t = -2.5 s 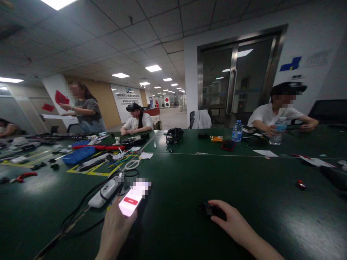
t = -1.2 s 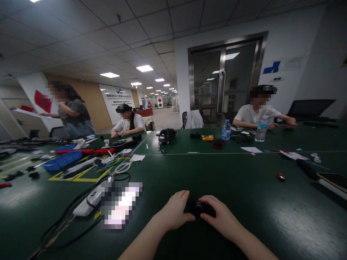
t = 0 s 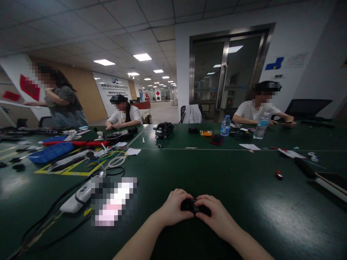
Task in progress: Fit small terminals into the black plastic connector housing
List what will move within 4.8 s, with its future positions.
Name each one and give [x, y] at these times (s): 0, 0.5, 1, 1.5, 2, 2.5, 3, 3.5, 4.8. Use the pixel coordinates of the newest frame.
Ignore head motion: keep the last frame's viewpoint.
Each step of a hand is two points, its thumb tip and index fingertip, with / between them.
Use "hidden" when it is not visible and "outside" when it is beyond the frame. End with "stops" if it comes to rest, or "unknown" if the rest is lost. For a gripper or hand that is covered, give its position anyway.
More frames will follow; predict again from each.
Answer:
small dark terminal piece: hidden hidden [201, 195] [219, 180] [225, 177] [224, 179] [220, 179] [210, 186] [197, 205]
right hand: [198, 214]/[194, 207] [200, 214]/[195, 208] [203, 200]/[201, 195] [221, 184]/[220, 177] [228, 180]/[227, 174] [226, 181]/[225, 175] [223, 183]/[221, 177] [212, 190]/[211, 182] [199, 211]/[195, 204]

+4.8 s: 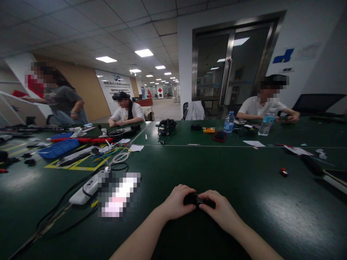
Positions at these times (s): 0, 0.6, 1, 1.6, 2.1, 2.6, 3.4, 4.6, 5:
right hand: [201, 206]/[197, 199] [202, 206]/[197, 200] [202, 208]/[196, 202] [203, 209]/[198, 196] [204, 209]/[199, 194] stops

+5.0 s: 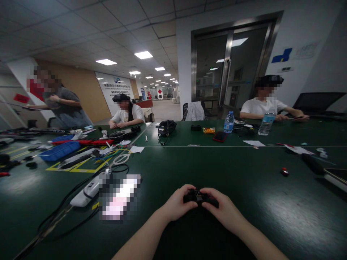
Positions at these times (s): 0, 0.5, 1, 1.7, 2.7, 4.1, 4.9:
small dark terminal piece: [199, 197] [199, 196] [199, 197] [200, 200] [200, 202] [218, 179] [225, 175]
right hand: [205, 204]/[199, 192] [204, 204]/[199, 192] [203, 206]/[199, 193] [203, 207]/[198, 199] [202, 207]/[199, 202] [218, 184]/[217, 176] [229, 176]/[227, 170]

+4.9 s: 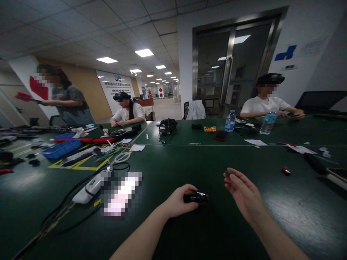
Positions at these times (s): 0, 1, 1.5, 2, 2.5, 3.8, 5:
small dark terminal piece: [227, 173] [228, 173] [226, 174] [219, 177] [206, 188] hidden hidden
right hand: [231, 175]/[228, 169] [231, 174]/[228, 171] [229, 175]/[226, 172] [221, 181]/[220, 174] [208, 194]/[206, 186] [205, 206]/[201, 204] [203, 206]/[198, 202]

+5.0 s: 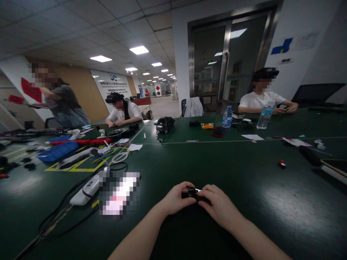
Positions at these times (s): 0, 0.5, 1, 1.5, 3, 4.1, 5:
right hand: [201, 202]/[196, 198] [202, 201]/[196, 195] [204, 201]/[199, 184] [204, 200]/[200, 184] [204, 202]/[199, 187] [204, 203]/[198, 191] [204, 201]/[199, 190]

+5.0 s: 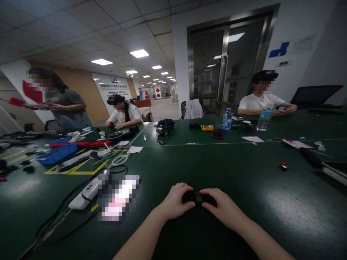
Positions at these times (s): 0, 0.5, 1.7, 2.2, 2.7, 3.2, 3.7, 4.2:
small dark terminal piece: [198, 199] [198, 199] [199, 201] [199, 201] [199, 202] [200, 197] [204, 188] [209, 182]
right hand: [205, 205]/[199, 194] [204, 205]/[199, 194] [201, 207]/[197, 200] [201, 207]/[197, 200] [201, 207]/[197, 200] [203, 203]/[199, 197] [206, 192]/[203, 184] [211, 186]/[208, 179]

